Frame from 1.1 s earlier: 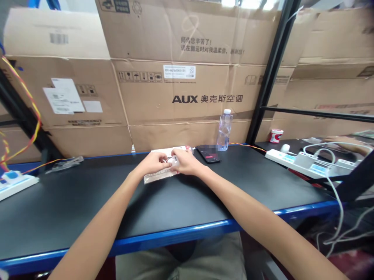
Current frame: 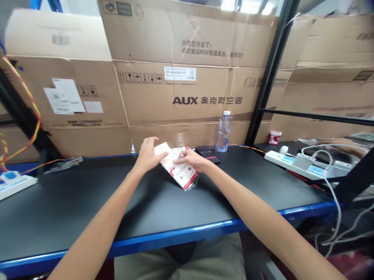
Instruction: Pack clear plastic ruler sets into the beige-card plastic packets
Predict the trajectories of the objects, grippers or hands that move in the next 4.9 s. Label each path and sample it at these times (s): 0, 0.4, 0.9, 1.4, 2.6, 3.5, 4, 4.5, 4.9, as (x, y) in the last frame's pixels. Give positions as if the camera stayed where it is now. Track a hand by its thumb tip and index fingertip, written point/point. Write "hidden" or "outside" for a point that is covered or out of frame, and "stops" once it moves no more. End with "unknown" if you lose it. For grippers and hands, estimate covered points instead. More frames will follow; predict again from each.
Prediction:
beige-card plastic packet: (177, 166) (155, 171) (144, 170) (133, 168) (128, 170) stops
beige-card plastic packet: (171, 153) (171, 153) (171, 153) (171, 153) (163, 151) (165, 152) (167, 156) (175, 148) (173, 149)
clear plastic stencil ruler: (181, 146) (180, 155) (173, 167) (178, 182) stops
left hand: (167, 153)/(161, 142) (151, 159)/(155, 146) unknown
right hand: (173, 164)/(183, 160) (176, 147)/(180, 150) (177, 171)/(175, 167) (175, 164)/(175, 153) (167, 158)/(169, 158) (172, 154)/(170, 155) (169, 160)/(164, 158) (182, 141)/(176, 143) (182, 140)/(179, 140)

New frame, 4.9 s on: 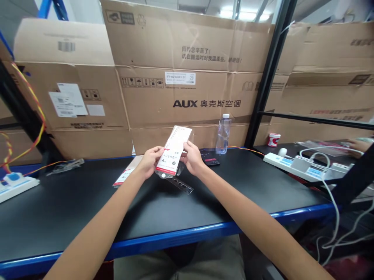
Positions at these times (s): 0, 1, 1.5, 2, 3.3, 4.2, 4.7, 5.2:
beige-card plastic packet: (174, 152) (179, 157) (143, 150) hidden (126, 172) stops
clear plastic stencil ruler: hidden hidden (190, 153) (172, 163) hidden (168, 171) (178, 178) (179, 179)
left hand: (168, 149)/(167, 152) (174, 157)/(173, 158) (137, 151)/(137, 153) unknown
right hand: (182, 142)/(179, 142) (179, 153)/(185, 144) (191, 150)/(188, 144) (174, 167)/(173, 162) (183, 186)/(181, 180) (179, 170)/(175, 170) (178, 176)/(175, 176) (179, 178)/(174, 173)

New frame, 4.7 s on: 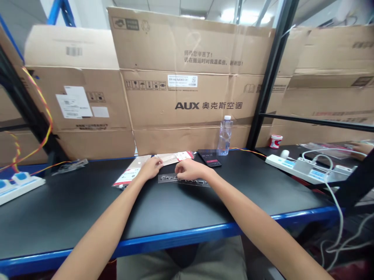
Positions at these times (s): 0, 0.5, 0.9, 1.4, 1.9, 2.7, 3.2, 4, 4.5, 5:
beige-card plastic packet: (174, 158) (170, 153) (170, 156) (178, 159) (177, 151) (175, 161) (170, 155) (169, 160) (169, 165) (166, 163)
clear plastic stencil ruler: (181, 178) (183, 180) (186, 180) (189, 180) stops
left hand: (162, 164)/(163, 165) (157, 153)/(158, 156) (153, 150)/(154, 153) (171, 155)/(169, 156) (179, 161)/(179, 158) (174, 154)/(177, 156) (176, 162)/(176, 155) (160, 148)/(167, 155) (169, 161)/(167, 160) (165, 159)/(166, 160)
right hand: (180, 177)/(177, 176) (181, 179)/(176, 174) (179, 179)/(178, 175) (176, 156)/(179, 149) (183, 154)/(182, 141) (177, 157)/(174, 152) (177, 160)/(170, 159) (185, 159)/(181, 163) (182, 162)/(176, 162) (178, 166)/(173, 153)

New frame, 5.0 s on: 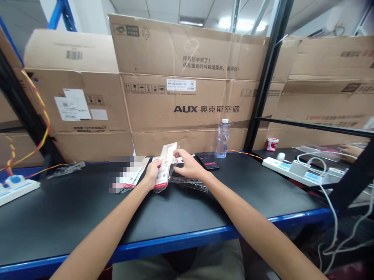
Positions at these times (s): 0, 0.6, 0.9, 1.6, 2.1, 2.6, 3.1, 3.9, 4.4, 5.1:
beige-card plastic packet: (165, 166) (164, 169) (166, 169) (151, 156) (148, 157) (150, 160) (141, 159) (133, 172) (135, 172) (139, 171)
clear plastic stencil ruler: hidden hidden hidden (185, 159) (180, 174) (181, 180) (181, 182) stops
right hand: (176, 169)/(172, 156) (176, 174)/(167, 161) (175, 174)/(166, 164) (186, 157)/(186, 152) (175, 174)/(178, 170) (179, 183)/(178, 178) (179, 185)/(178, 179) (180, 185)/(176, 180) (177, 172)/(176, 168) (176, 171)/(177, 157)

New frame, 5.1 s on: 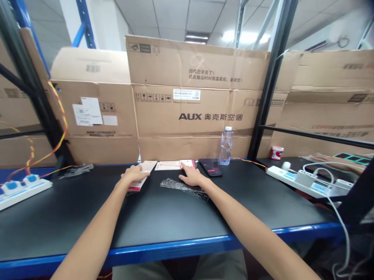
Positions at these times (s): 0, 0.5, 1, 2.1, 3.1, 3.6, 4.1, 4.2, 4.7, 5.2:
beige-card plastic packet: (175, 165) (176, 170) (176, 166) (165, 171) (163, 171) (147, 161) (147, 161) (145, 161) (144, 161) (137, 159)
clear plastic stencil ruler: hidden hidden hidden hidden (183, 171) (177, 168) (181, 182) (181, 183) (182, 187) (183, 187)
left hand: (150, 173)/(143, 172) (151, 173)/(145, 169) (155, 168)/(151, 164) (167, 159)/(168, 163) (166, 157)/(167, 163) (146, 152)/(149, 154) (145, 152)/(147, 154) (144, 152)/(146, 154) (142, 152)/(144, 154) (136, 152)/(138, 153)
right hand: (180, 176)/(181, 163) (183, 173)/(184, 173) (186, 168)/(184, 170) (174, 167)/(176, 164) (179, 162)/(180, 163) (179, 168)/(177, 171) (177, 183)/(178, 181) (177, 183)/(177, 180) (173, 187)/(170, 181) (173, 188)/(172, 183)

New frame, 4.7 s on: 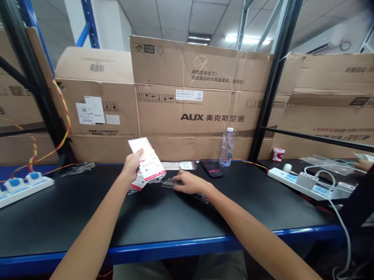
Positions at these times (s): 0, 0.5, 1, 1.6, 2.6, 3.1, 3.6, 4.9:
beige-card plastic packet: (147, 160) (141, 157) (135, 177) (142, 180) stops
beige-card plastic packet: (177, 166) (177, 166) (177, 166) (174, 169) (182, 157) (160, 159) (169, 166) (169, 172)
left hand: (144, 151)/(145, 153) (138, 151)/(139, 152) (142, 168)/(138, 167) (141, 173)/(143, 163) (151, 167)/(149, 166) (165, 163)/(164, 160) (171, 168)/(172, 163) (169, 170)/(172, 167)
right hand: (174, 187)/(171, 181) (174, 187)/(173, 183) (181, 179)/(181, 170) (183, 177)/(183, 175) (189, 158)/(189, 162) (168, 176)/(164, 174) (176, 166)/(174, 160) (175, 169)/(175, 168)

